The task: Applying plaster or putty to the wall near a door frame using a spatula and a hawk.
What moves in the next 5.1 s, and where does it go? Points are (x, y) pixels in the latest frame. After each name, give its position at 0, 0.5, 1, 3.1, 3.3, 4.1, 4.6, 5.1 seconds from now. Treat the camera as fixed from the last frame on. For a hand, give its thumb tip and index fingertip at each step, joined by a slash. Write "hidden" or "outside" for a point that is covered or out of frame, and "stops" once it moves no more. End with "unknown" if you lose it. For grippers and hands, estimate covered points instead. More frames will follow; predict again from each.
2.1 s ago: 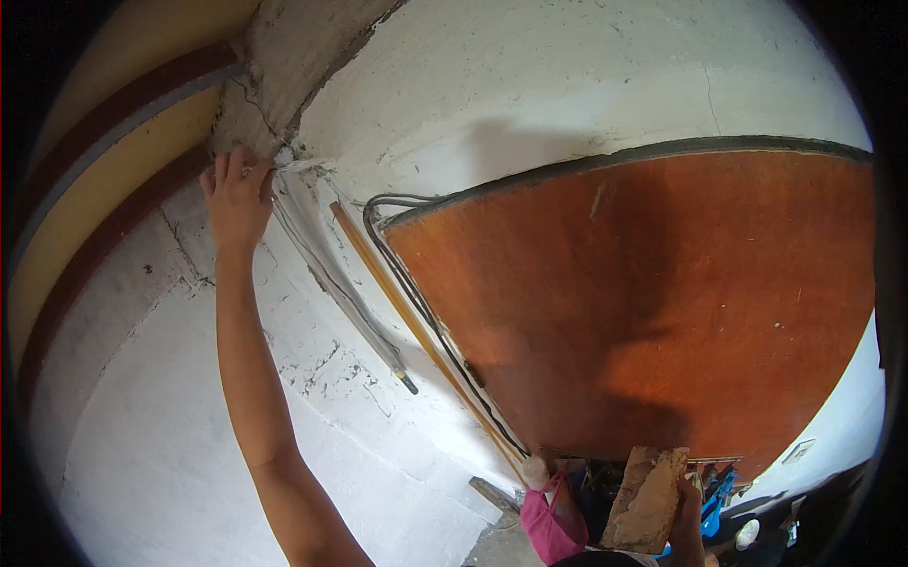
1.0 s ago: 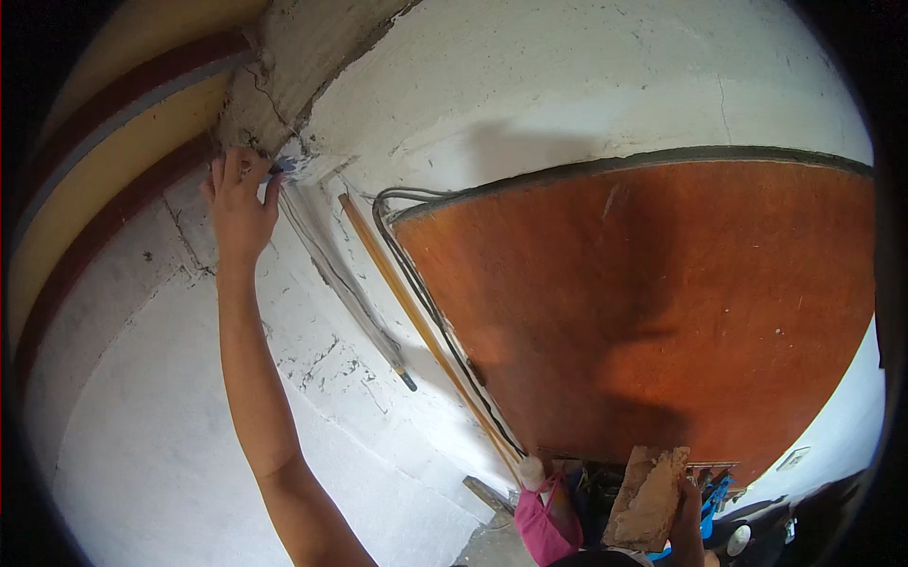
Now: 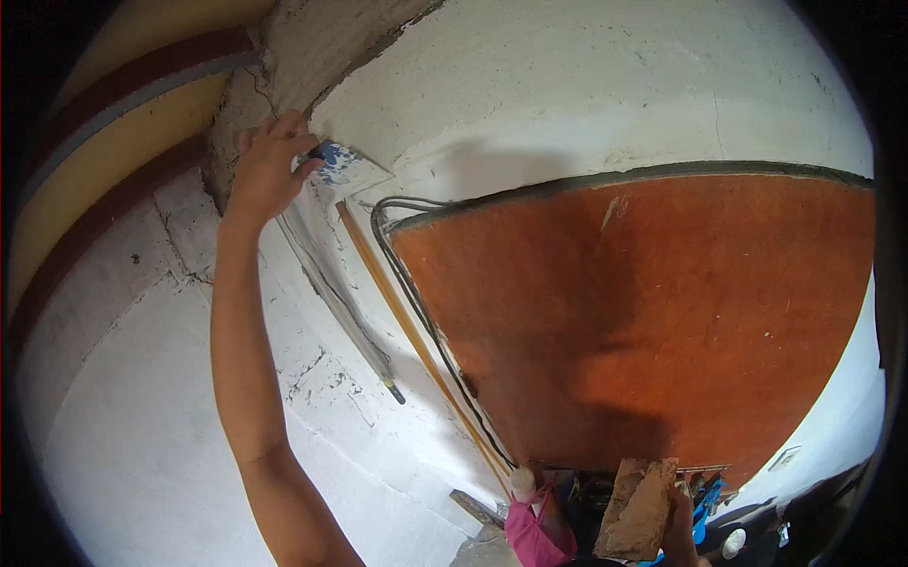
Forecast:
dark blue putty scraper blade: (340, 166) (349, 148) (317, 147) (321, 189) (348, 187) (352, 175) (347, 171) (347, 185)
left hand: (311, 164)/(312, 146) (321, 146)/(319, 130) (285, 140)/(278, 121) (320, 212)/(317, 221) (349, 208)/(342, 222) (341, 197)/(339, 205) (336, 194)/(336, 202) (330, 204)/(330, 209)

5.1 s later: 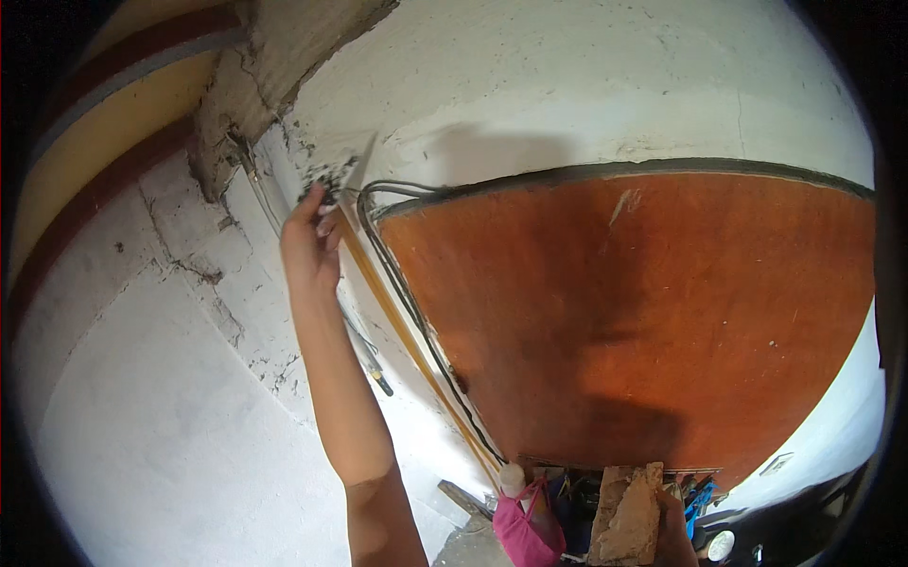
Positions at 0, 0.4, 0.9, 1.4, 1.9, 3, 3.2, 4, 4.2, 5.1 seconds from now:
dark blue putty scraper blade: (331, 167) (317, 185) (311, 176) (299, 166) (302, 166) (487, 483) (512, 513) (543, 527) (542, 530) (574, 518)
rectangular plaster-covered hawk: (627, 515) (626, 513) (626, 511) (633, 512) (632, 515) (619, 522) (609, 518) (585, 521) (587, 523) (601, 515)
left hand: (312, 188)/(313, 193) (302, 198)/(301, 208) (292, 191)/(293, 199) (277, 183)/(277, 196) (281, 185)/(281, 182) (474, 509)/(466, 490) (485, 517)/(493, 514) (465, 491)/(463, 487) (462, 542)/(457, 535) (513, 546)/(516, 541)
right hand: (660, 488)/(639, 486) (660, 486)/(641, 485) (664, 490)/(644, 486) (668, 487)/(646, 486) (666, 490)/(646, 489) (652, 494)/(635, 495) (644, 490)/(622, 495) (623, 489)/(601, 494) (623, 495)/(606, 497) (634, 490)/(613, 487)

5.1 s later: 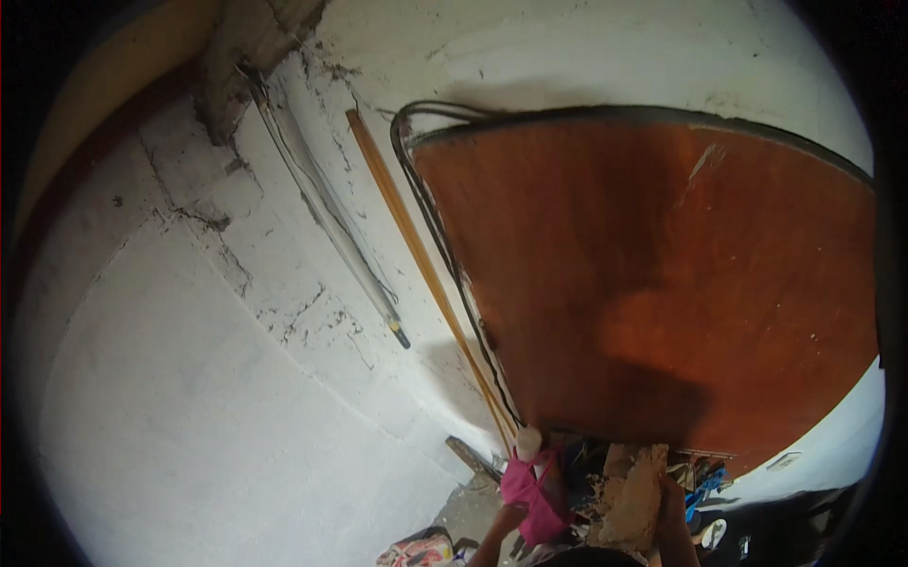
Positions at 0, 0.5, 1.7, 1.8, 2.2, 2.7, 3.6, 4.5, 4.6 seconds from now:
left hand: (526, 517)/(529, 512) (512, 532)/(515, 526) (506, 524)/(509, 513) (505, 523)/(507, 512) (499, 520)/(500, 508) (492, 521)/(491, 508) (521, 504)/(517, 507) (532, 492)/(530, 493) (539, 493)/(540, 492)

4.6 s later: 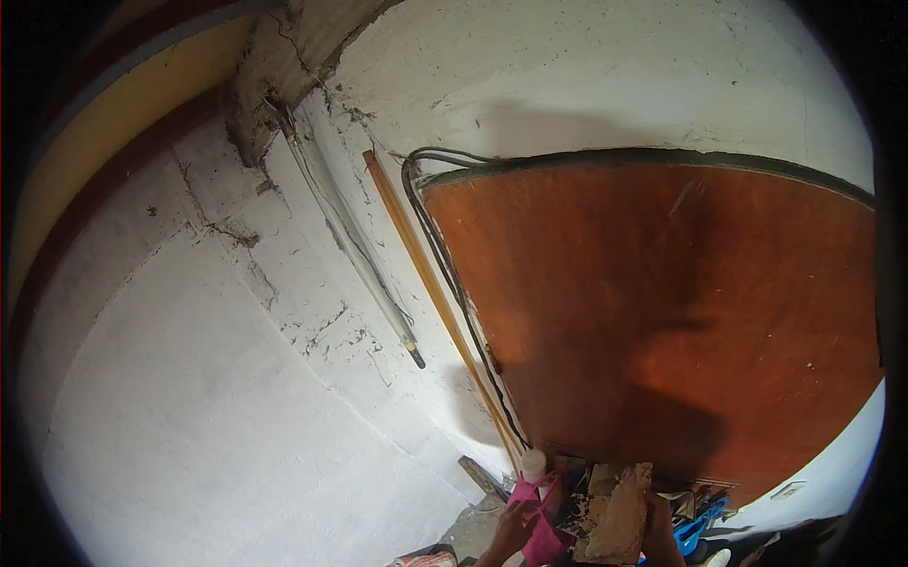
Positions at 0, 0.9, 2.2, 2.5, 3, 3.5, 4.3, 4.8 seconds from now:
dark blue putty scraper blade: (587, 513) (596, 510) (570, 502) (559, 498) (563, 470) (565, 468) (565, 463) (554, 462)
left hand: (533, 508)/(534, 507) (557, 496)/(561, 483) (547, 499)/(553, 496) (538, 493)/(546, 488) (533, 473)/(540, 468) (544, 486)/(540, 480) (545, 482)/(542, 479) (532, 475)/(530, 474)
right hand: (651, 488)/(630, 490) (658, 489)/(637, 487) (645, 476)/(625, 477) (645, 475)/(625, 478) (636, 482)/(618, 481) (643, 472)/(618, 475) stops

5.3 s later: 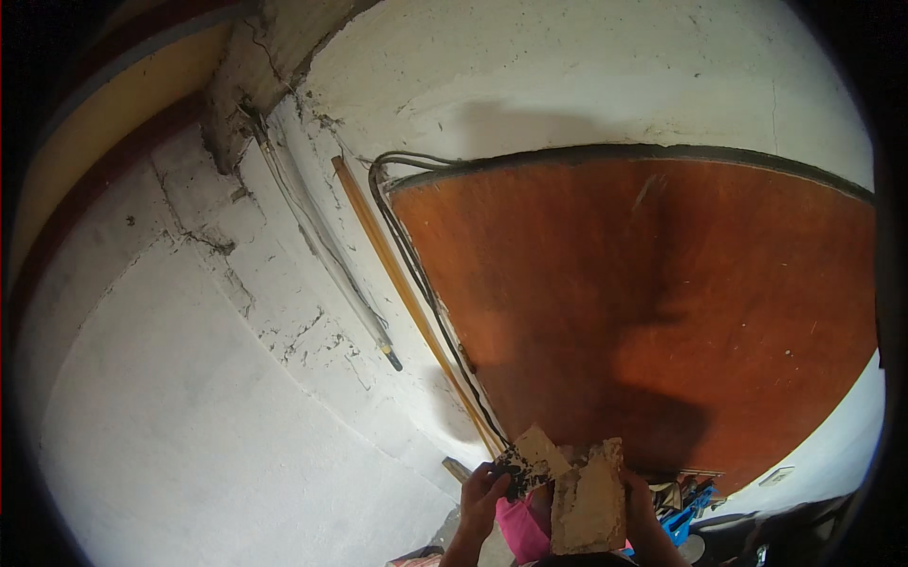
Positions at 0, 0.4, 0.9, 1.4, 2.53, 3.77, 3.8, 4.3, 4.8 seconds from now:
dark blue putty scraper blade: (529, 461) (500, 435) (442, 393) (428, 416) (274, 212) (350, 12) (350, 12) (363, 18) (370, 18)
left hand: (507, 474)/(507, 470) (485, 457)/(483, 447) (430, 418)/(428, 400) (419, 438)/(422, 434) (278, 249)/(272, 242) (334, 62)/(336, 53) (333, 61)/(336, 51) (344, 60)/(348, 46) (355, 59)/(361, 49)
right hand: (622, 469)/(603, 466) (622, 473)/(602, 472) (628, 473)/(606, 473) (627, 475)/(605, 476) (639, 478)/(619, 473) (641, 472)/(622, 466) (641, 472)/(622, 466) (640, 477)/(620, 473) (640, 478)/(621, 475)

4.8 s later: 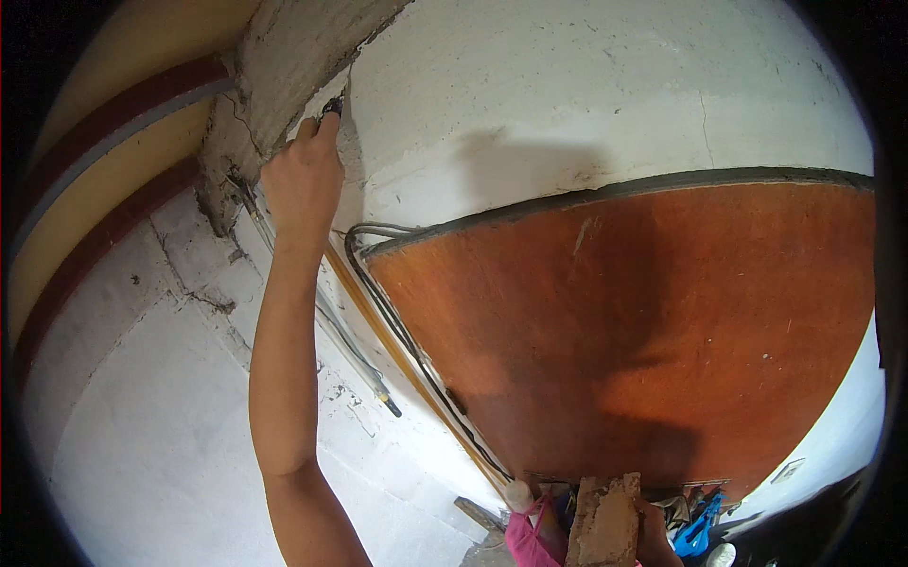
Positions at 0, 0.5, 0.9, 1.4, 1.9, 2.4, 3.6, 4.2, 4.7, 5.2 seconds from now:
dark blue putty scraper blade: (328, 101) (317, 92) (324, 88) (328, 89) (335, 88) (337, 96) (349, 110) (374, 152) (395, 186) (339, 308)
left hand: (320, 141)/(324, 131) (309, 136)/(310, 122) (321, 134)/(320, 121) (322, 136)/(333, 116) (328, 140)/(338, 120) (321, 137)/(336, 115) (340, 155)/(349, 139) (372, 195)/(377, 183) (400, 234)/(403, 225) (317, 335)/(302, 318)
right hand: (637, 496)/(618, 496) (636, 497)/(615, 497) (637, 497)/(617, 497) (642, 493)/(621, 492) (642, 488)/(624, 485) (639, 487)/(623, 485) (640, 504)/(620, 501) (642, 509)/(622, 506) stops

